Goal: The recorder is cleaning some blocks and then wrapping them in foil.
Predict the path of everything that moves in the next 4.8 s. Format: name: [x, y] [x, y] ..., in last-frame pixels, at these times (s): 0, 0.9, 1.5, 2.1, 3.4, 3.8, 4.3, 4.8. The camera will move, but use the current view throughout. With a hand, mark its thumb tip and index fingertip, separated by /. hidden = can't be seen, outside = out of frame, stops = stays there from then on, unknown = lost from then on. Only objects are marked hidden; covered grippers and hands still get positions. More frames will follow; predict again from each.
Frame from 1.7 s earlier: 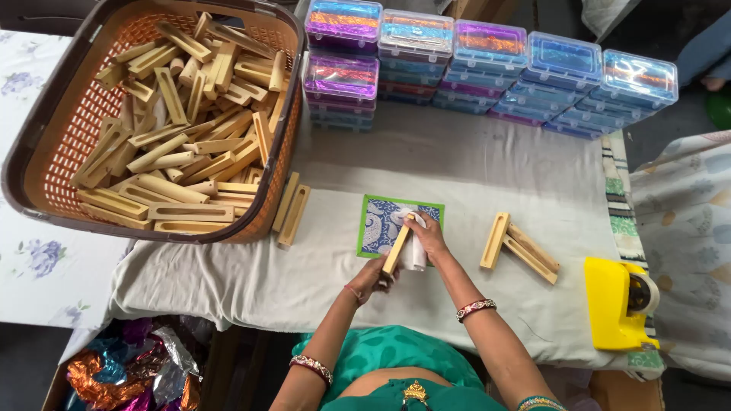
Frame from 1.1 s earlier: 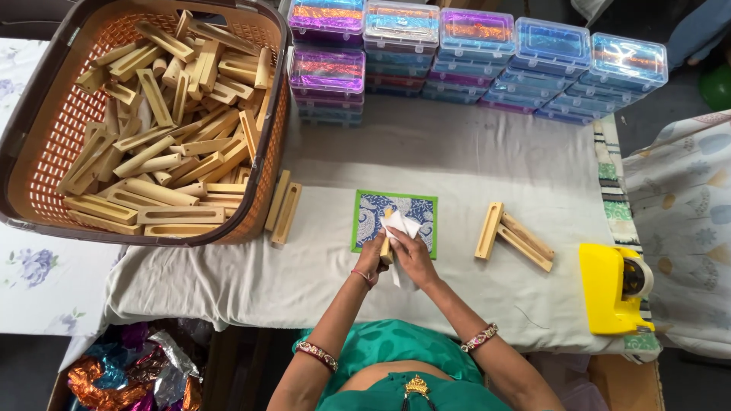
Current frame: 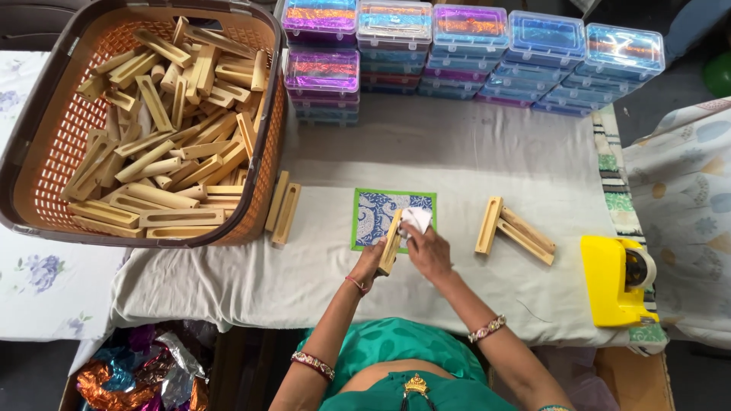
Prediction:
white wiping cloth: [416, 220] [399, 230] [421, 213] [411, 262] [371, 258] [377, 211] [393, 219] [389, 214]
slotted wooden block: [391, 241] [390, 246] [397, 243] [392, 241] [373, 236] [372, 238] [379, 231] [377, 239]
left hand: [384, 237]/[395, 249] [384, 240]/[395, 246] [390, 241]/[397, 248] [387, 238]/[394, 248] [341, 238]/[376, 239] [363, 238]/[375, 240] [371, 238]/[378, 251] [370, 233]/[375, 253]
right hand: [410, 239]/[403, 225] [391, 249]/[388, 231] [413, 218]/[417, 205] [409, 260]/[408, 244] [371, 281]/[357, 264] [374, 228]/[369, 211] [384, 235]/[381, 220] [376, 229]/[377, 206]

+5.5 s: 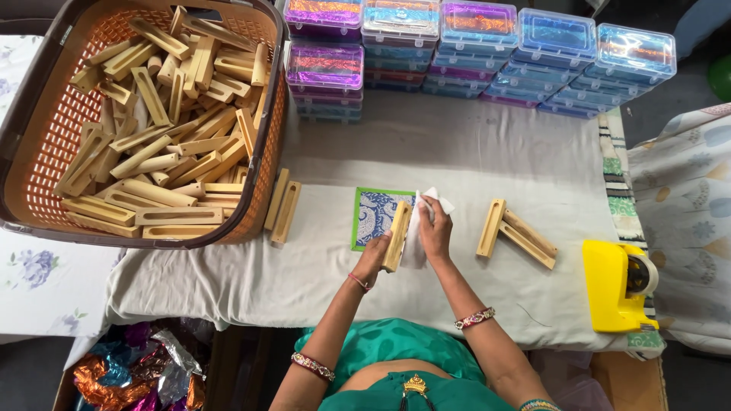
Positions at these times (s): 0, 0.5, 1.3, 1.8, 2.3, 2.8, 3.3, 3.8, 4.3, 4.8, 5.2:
white wiping cloth: [426, 213] [422, 219] [421, 254] [401, 293] [417, 233] [427, 258] [489, 220] [481, 233] [451, 250] [424, 228] [420, 265]
slotted wooden block: [396, 236] [393, 238] [388, 234] [377, 231] [396, 250] [419, 264] [472, 225] [479, 223] stops
slotted wooden block: [287, 212] [287, 212] [287, 212] [287, 212] [287, 212] [287, 212] [287, 212] [287, 212] [309, 210] [384, 222] [386, 223]
left hand: [389, 230]/[401, 244] [392, 234]/[398, 244] [385, 237]/[388, 236] [370, 229]/[383, 240] [386, 247]/[398, 256] [410, 262]/[414, 271] [346, 274]/[351, 272] [298, 255]/[287, 243] [310, 246]/[299, 235] [369, 244]/[366, 227] [368, 244]/[367, 229]
right hand: [421, 204]/[421, 198] [410, 222]/[410, 209] [411, 221]/[403, 225] [391, 263]/[383, 255] [399, 242]/[407, 220] [412, 261]/[416, 242] [466, 224]/[484, 209] [471, 245]/[476, 227] [442, 267]/[444, 247] [429, 239]/[421, 223] [385, 239]/[392, 229]

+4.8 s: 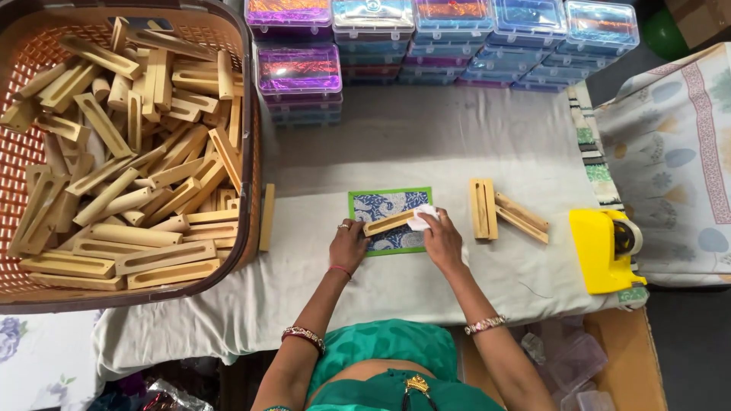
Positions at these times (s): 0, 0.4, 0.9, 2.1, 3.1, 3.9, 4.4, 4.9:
white wiping cloth: [423, 218] [422, 255] [418, 215] [381, 224] [382, 229] [422, 207] [371, 230] [421, 202]
left hand: [368, 241]/[364, 224] [368, 240]/[364, 226] [371, 242]/[364, 228] [369, 244]/[361, 229] [368, 245]/[361, 230] [369, 244]/[361, 231] [366, 245]/[360, 230] [376, 238]/[371, 239]
right hand: [429, 228]/[419, 214] [383, 233]/[389, 222] [413, 215]/[415, 206] [390, 234]/[388, 224] [388, 232]/[375, 228] [424, 214]/[418, 201] [381, 245]/[372, 233] [426, 217]/[420, 199]

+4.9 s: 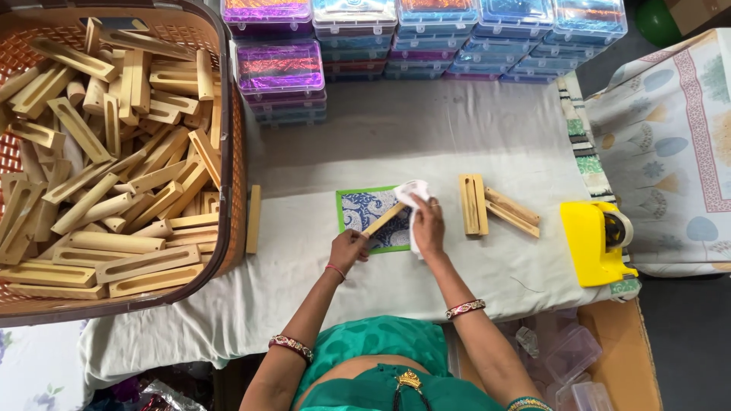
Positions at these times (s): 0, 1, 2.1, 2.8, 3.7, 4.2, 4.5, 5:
white wiping cloth: [412, 198] [385, 198] [381, 204] [384, 198] [402, 217] [373, 205] [385, 224] [382, 218]
slotted wooden block: [385, 218] [374, 217] [368, 219] [369, 217] [368, 214] [364, 215] [370, 217] [357, 221]
left hand: [367, 234]/[363, 236] [353, 225]/[361, 239] [346, 225]/[353, 239] [346, 225]/[358, 240] [361, 218]/[358, 215] [367, 223]/[364, 220] [370, 225]/[366, 219] [347, 220]/[345, 225]
right hand: [417, 213]/[411, 195] [396, 220]/[388, 201] [388, 222]/[380, 201] [393, 214]/[384, 196] [408, 222]/[402, 207] [372, 220]/[370, 205] [390, 210]/[388, 206] [383, 225]/[377, 207]

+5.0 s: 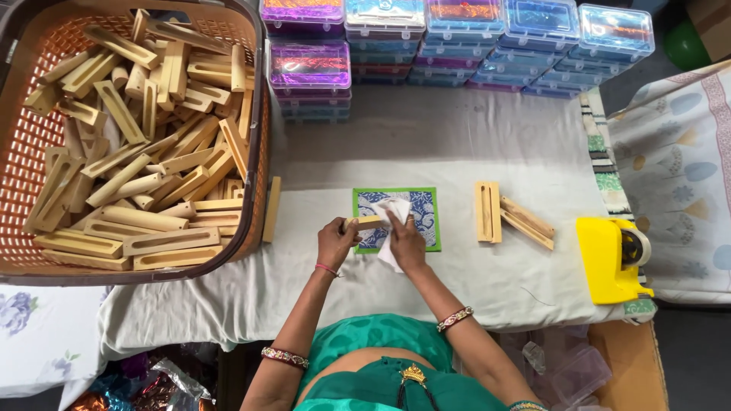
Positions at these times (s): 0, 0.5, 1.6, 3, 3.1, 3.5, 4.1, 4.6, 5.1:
white wiping cloth: [392, 221] [387, 226] [377, 224] [392, 246] [386, 252] [387, 264] [381, 217] [372, 227] [400, 243]
slotted wooden block: [367, 223] [377, 215] [381, 215] [377, 220] [378, 220] [381, 216] [376, 221] [388, 217] [375, 223]
left hand: [358, 221]/[355, 226] [367, 234]/[362, 213] [362, 237]/[362, 220] [362, 240]/[363, 221] [362, 240]/[362, 221] [361, 235]/[363, 216] [366, 233]/[356, 218] [361, 238]/[351, 202] [360, 240]/[358, 225]
right hand: [392, 229]/[387, 210] [389, 238]/[377, 224] [377, 239]/[368, 219] [391, 228]/[387, 214] [385, 233]/[382, 217] [388, 245]/[377, 227] [379, 232]/[370, 212] [372, 246]/[359, 224] [393, 217]/[402, 199]

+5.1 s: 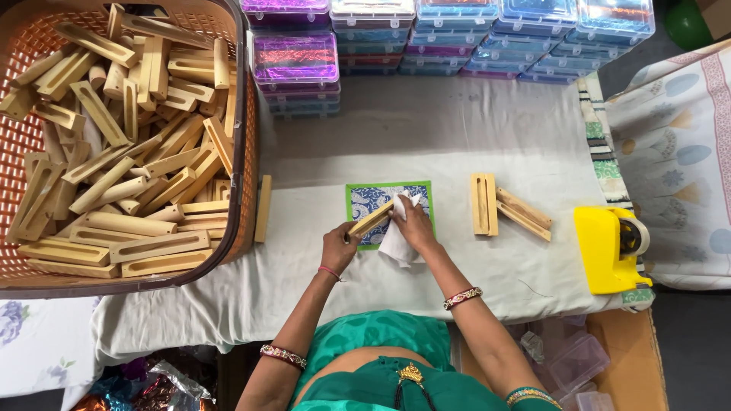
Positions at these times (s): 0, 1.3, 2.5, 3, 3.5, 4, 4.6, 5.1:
white wiping cloth: [397, 237] [364, 231] [386, 227] [396, 240] [368, 258] [367, 227] [379, 212] [392, 227]
left hand: [357, 235]/[355, 220] [360, 245]/[358, 227] [358, 244]/[355, 222] [360, 245]/[357, 222] [357, 248]/[358, 223] [354, 232]/[361, 238] [366, 243]/[363, 231] [361, 240]/[356, 220]
right hand: [391, 212]/[400, 194] [363, 247]/[356, 222] [388, 244]/[375, 229] [387, 222]/[389, 203] [362, 250]/[358, 233] [370, 243]/[355, 221] [378, 225]/[365, 209] [373, 195]/[391, 187]

